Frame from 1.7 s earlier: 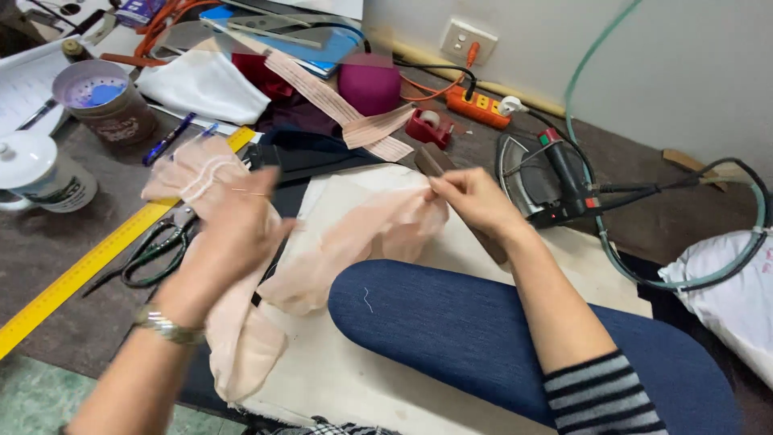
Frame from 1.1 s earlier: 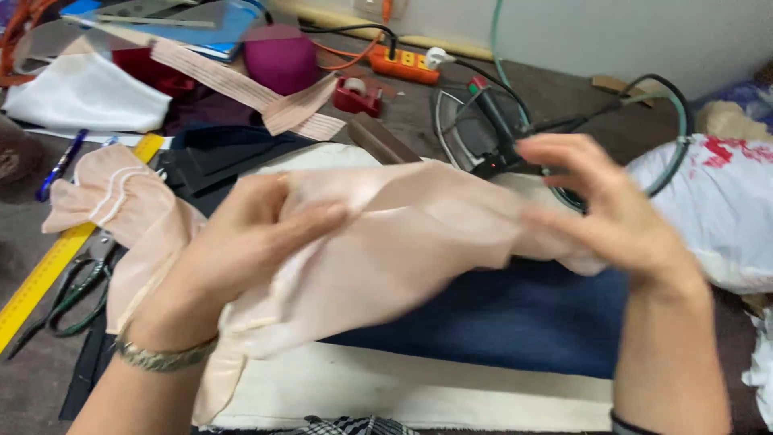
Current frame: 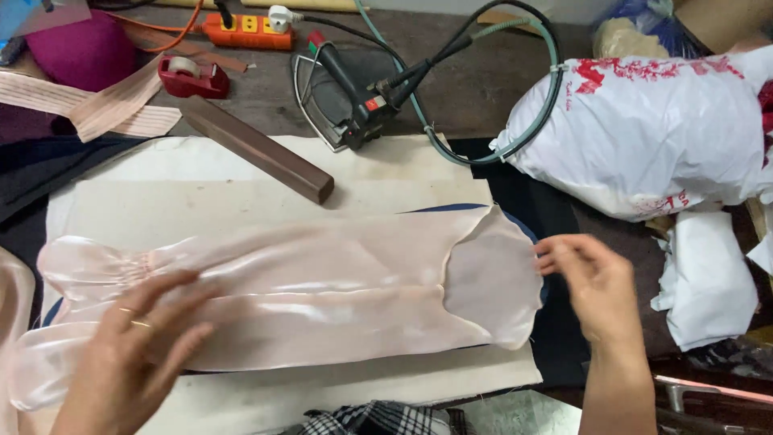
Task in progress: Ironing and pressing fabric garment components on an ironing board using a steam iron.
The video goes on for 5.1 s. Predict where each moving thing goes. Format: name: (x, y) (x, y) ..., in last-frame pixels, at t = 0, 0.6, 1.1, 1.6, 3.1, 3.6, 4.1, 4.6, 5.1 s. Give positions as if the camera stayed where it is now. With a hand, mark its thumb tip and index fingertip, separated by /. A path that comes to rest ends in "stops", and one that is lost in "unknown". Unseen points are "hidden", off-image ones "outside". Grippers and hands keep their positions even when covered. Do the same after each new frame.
peach satin sleeve with gathered cuff: (296, 294) (273, 288) (361, 283) (344, 257) (281, 260) (338, 272) (192, 226) (293, 276) (324, 335)
left hand: (209, 334)/(216, 288) (393, 296)/(397, 289) (487, 403)/(490, 400) (470, 421)/(473, 420) (78, 252)/(70, 251) (320, 269)/(319, 274) (149, 297)/(124, 266) (178, 342)/(147, 321) (134, 344)/(125, 346)
right hand: (554, 244)/(542, 249) (431, 286)/(407, 269) (423, 258)/(421, 257) (441, 249)/(436, 252) (519, 215)/(526, 265) (471, 194)/(440, 199) (392, 288)/(377, 279) (439, 287)/(416, 253) (511, 229)/(510, 236)

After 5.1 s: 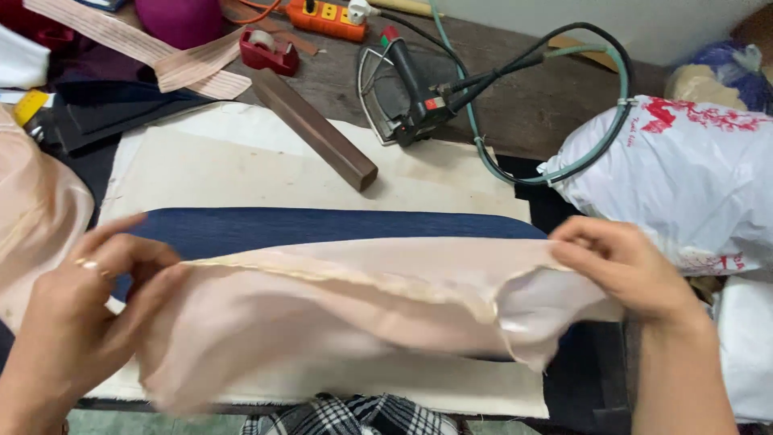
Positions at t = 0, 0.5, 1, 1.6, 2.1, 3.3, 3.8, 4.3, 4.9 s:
peach satin sleeve with gathered cuff: (350, 308) (335, 317) (359, 327) (376, 369) (351, 318) (355, 293) (349, 314) (332, 310) (312, 319)
steam iron with black handle: (405, 88) (405, 88) (405, 88) (405, 88) (405, 88) (404, 88) (459, 86) (522, 293) (459, 297)
left hand: (181, 272)/(172, 273) (235, 261)/(227, 266) (256, 301)/(247, 293) (193, 306)/(183, 340) (249, 244)/(220, 259) (257, 274)/(235, 277) (256, 255)/(231, 264) (252, 244)/(227, 258) (251, 258)/(208, 266)
right hand: (554, 247)/(551, 255) (432, 305)/(437, 262) (521, 249)/(508, 248) (592, 332)/(588, 335) (481, 269)/(490, 276) (391, 60)/(399, 73) (444, 39)/(465, 72) (552, 294)/(548, 285) (458, 303)/(499, 305)

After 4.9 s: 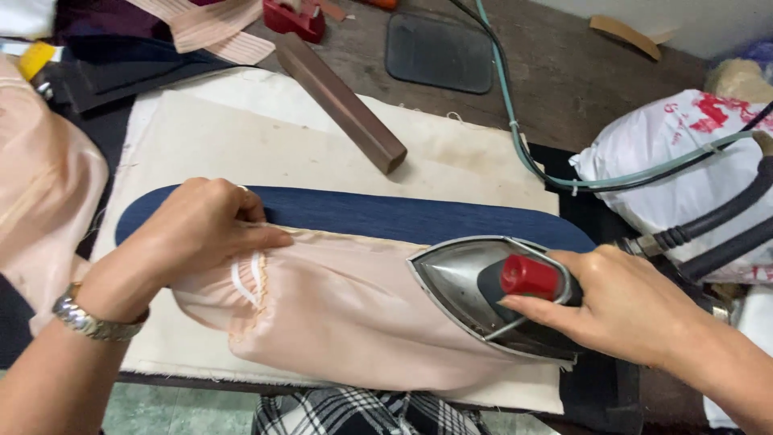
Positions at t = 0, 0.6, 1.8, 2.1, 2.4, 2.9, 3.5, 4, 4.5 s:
peach satin sleeve with gathered cuff: (350, 308) (360, 339) (373, 313) (374, 311) (345, 291) (340, 313) (297, 361) (179, 405) (114, 359)
steam iron with black handle: (507, 296) (382, 262) (604, 231) (512, 119) (454, 102) (404, 94) stops
left hand: (286, 240)/(242, 246) (259, 236)/(241, 227) (247, 232)/(230, 232) (249, 234)/(232, 232) (254, 245)/(239, 234) (228, 248)/(233, 239) (176, 326)/(184, 307) (132, 330)/(131, 348) (17, 321)/(31, 319)
right hand: (508, 303)/(550, 307) (362, 259)/(439, 244) (603, 172)/(668, 225) (488, 64)/(530, 94) (432, 60)/(452, 82) (394, 110)/(388, 108) (329, 298)/(323, 297) (142, 355)/(140, 343) (170, 320)/(277, 310)

